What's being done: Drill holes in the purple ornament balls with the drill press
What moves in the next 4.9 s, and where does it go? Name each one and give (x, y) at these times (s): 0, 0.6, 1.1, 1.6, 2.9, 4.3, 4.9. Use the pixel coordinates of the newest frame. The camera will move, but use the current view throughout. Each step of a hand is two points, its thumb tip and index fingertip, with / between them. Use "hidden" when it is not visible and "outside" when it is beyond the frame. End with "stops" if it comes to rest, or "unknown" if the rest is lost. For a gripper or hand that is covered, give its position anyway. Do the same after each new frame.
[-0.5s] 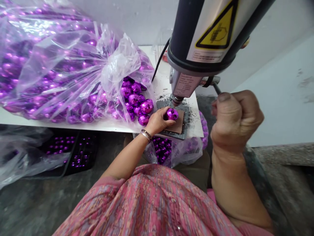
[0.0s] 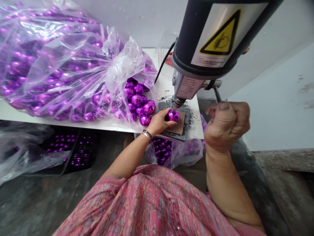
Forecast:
purple ornament ball: (173, 117) (173, 117) (170, 130) hidden hidden hidden hidden
purple ornament ball: (149, 108) (149, 108) (149, 108) (151, 106) (173, 116) (173, 116) (170, 134)
drill press lever with red knob: (219, 113) (215, 116) (255, 75) (253, 80) (248, 85) (210, 117) (255, 77)
left hand: (174, 123)/(173, 109) (175, 123)/(172, 109) (172, 138)/(171, 121) (152, 115)/(147, 101) (171, 122)/(174, 109) (173, 123)/(174, 111) (166, 136)/(164, 121)
right hand: (224, 104)/(212, 111) (218, 109)/(206, 113) (284, 34)/(246, 67) (295, 39)/(241, 80) (269, 51)/(235, 80) (216, 114)/(205, 114) (296, 35)/(247, 72)

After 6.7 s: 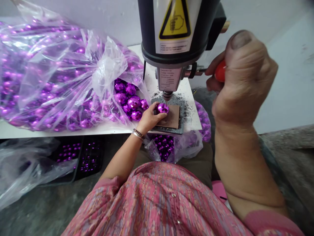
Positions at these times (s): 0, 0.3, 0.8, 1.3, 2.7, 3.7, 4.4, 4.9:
purple ornament ball: (136, 115) (136, 115) (136, 115) (136, 115) (136, 115) (157, 113) (164, 110) (167, 111)
drill press lever with red knob: (222, 71) (222, 73) (209, 95) (204, 105) (228, 60) (224, 68) (223, 70) (222, 73)
left hand: (165, 113)/(162, 104) (168, 118)/(165, 103) (168, 118)/(165, 103) (169, 118)/(166, 104) (140, 118)/(137, 112) (160, 116)/(157, 108) (166, 116)/(164, 105) (167, 117)/(168, 103)
right hand: (248, 31)/(206, 70) (237, 43)/(211, 76) (208, 86)/(202, 97) (204, 98)/(195, 100) (250, 15)/(213, 62) (252, 12)/(214, 67) (243, 29)/(213, 69) (236, 39)/(211, 72)

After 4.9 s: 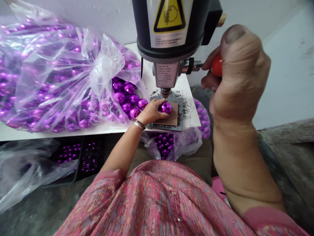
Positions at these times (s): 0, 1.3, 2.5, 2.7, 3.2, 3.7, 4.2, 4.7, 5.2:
purple ornament ball: (135, 113) (135, 113) (135, 113) (139, 114) (143, 112) (159, 108) (166, 109) (164, 108) (163, 110)
drill press lever with red knob: (219, 66) (199, 96) (220, 68) (219, 69) (218, 71) (216, 71) (216, 73) (207, 91) (202, 101)
left hand: (166, 114)/(166, 101) (169, 115)/(166, 102) (131, 111)/(132, 105) (140, 113)/(137, 109) (142, 110)/(142, 102) (163, 109)/(161, 102) (168, 114)/(164, 101) stops
right hand: (232, 29)/(208, 65) (196, 88)/(196, 102) (228, 25)/(207, 54) (229, 27)/(206, 58) (230, 27)/(207, 68) (226, 30)/(213, 71) (224, 35)/(210, 73) (205, 74)/(202, 92) (201, 90)/(193, 97)

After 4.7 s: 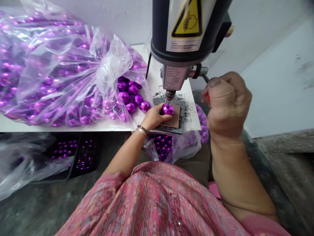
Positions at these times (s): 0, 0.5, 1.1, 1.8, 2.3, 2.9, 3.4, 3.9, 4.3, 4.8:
purple ornament ball: (168, 110) (167, 111) (162, 116) (189, 140) hidden hidden hidden hidden hidden hidden
purple ornament ball: (145, 106) (145, 106) (145, 106) (145, 106) (152, 112) (163, 108) (168, 110) stops
drill press lever with red knob: (213, 96) (205, 105) (228, 66) (228, 69) (227, 73) (226, 75) (220, 84) (210, 98) (212, 99) (214, 100)
left hand: (170, 117)/(169, 107) (170, 117)/(168, 105) (169, 122)/(167, 111) (148, 106)/(143, 101) (150, 109)/(150, 101) (166, 111)/(164, 103) (169, 117)/(168, 104) (168, 118)/(166, 108) (152, 126)/(146, 115) (145, 96)/(145, 87)
right hand: (213, 79)/(208, 97) (207, 95)/(198, 101) (249, 22)/(222, 62) (256, 26)/(223, 61) (246, 37)/(215, 63) (242, 38)/(214, 63) (227, 60)/(215, 83) (215, 86)/(203, 95) (213, 85)/(204, 95) (206, 88)/(199, 99)

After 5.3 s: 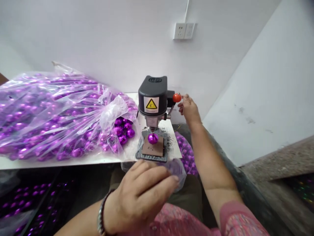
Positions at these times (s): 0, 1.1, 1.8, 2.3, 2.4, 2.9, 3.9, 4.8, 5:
purple ornament ball: (153, 138) (153, 138) (153, 140) (151, 151) (149, 159) (146, 178) (142, 189) (148, 185) (146, 187)
left hand: (160, 185)/(179, 177) outside (146, 194)/(151, 188) (146, 180)/(148, 172) (147, 176)/(145, 163) (150, 187)/(147, 167) (148, 203)/(147, 176) (150, 196)/(148, 178) (148, 199)/(149, 175)
right hand: (185, 96)/(176, 99) (201, 114)/(199, 115) (147, 143)/(154, 131) (148, 158)/(151, 144) (146, 168)/(148, 150) (146, 186)/(147, 167) (145, 201)/(148, 180) unknown

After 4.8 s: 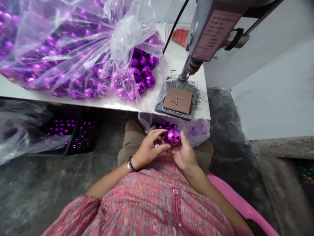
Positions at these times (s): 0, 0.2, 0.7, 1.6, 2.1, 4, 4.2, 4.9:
small open plastic bag of purple balls: (175, 128) (175, 128) (175, 128) (175, 128) (175, 128) (176, 134) stops
left hand: (170, 146)/(168, 131) (171, 149)/(170, 129) (170, 145)/(168, 130) (169, 141)/(166, 133) (169, 144)/(166, 137) (160, 137)/(163, 132) (160, 107)/(161, 101) (169, 96)/(160, 86)

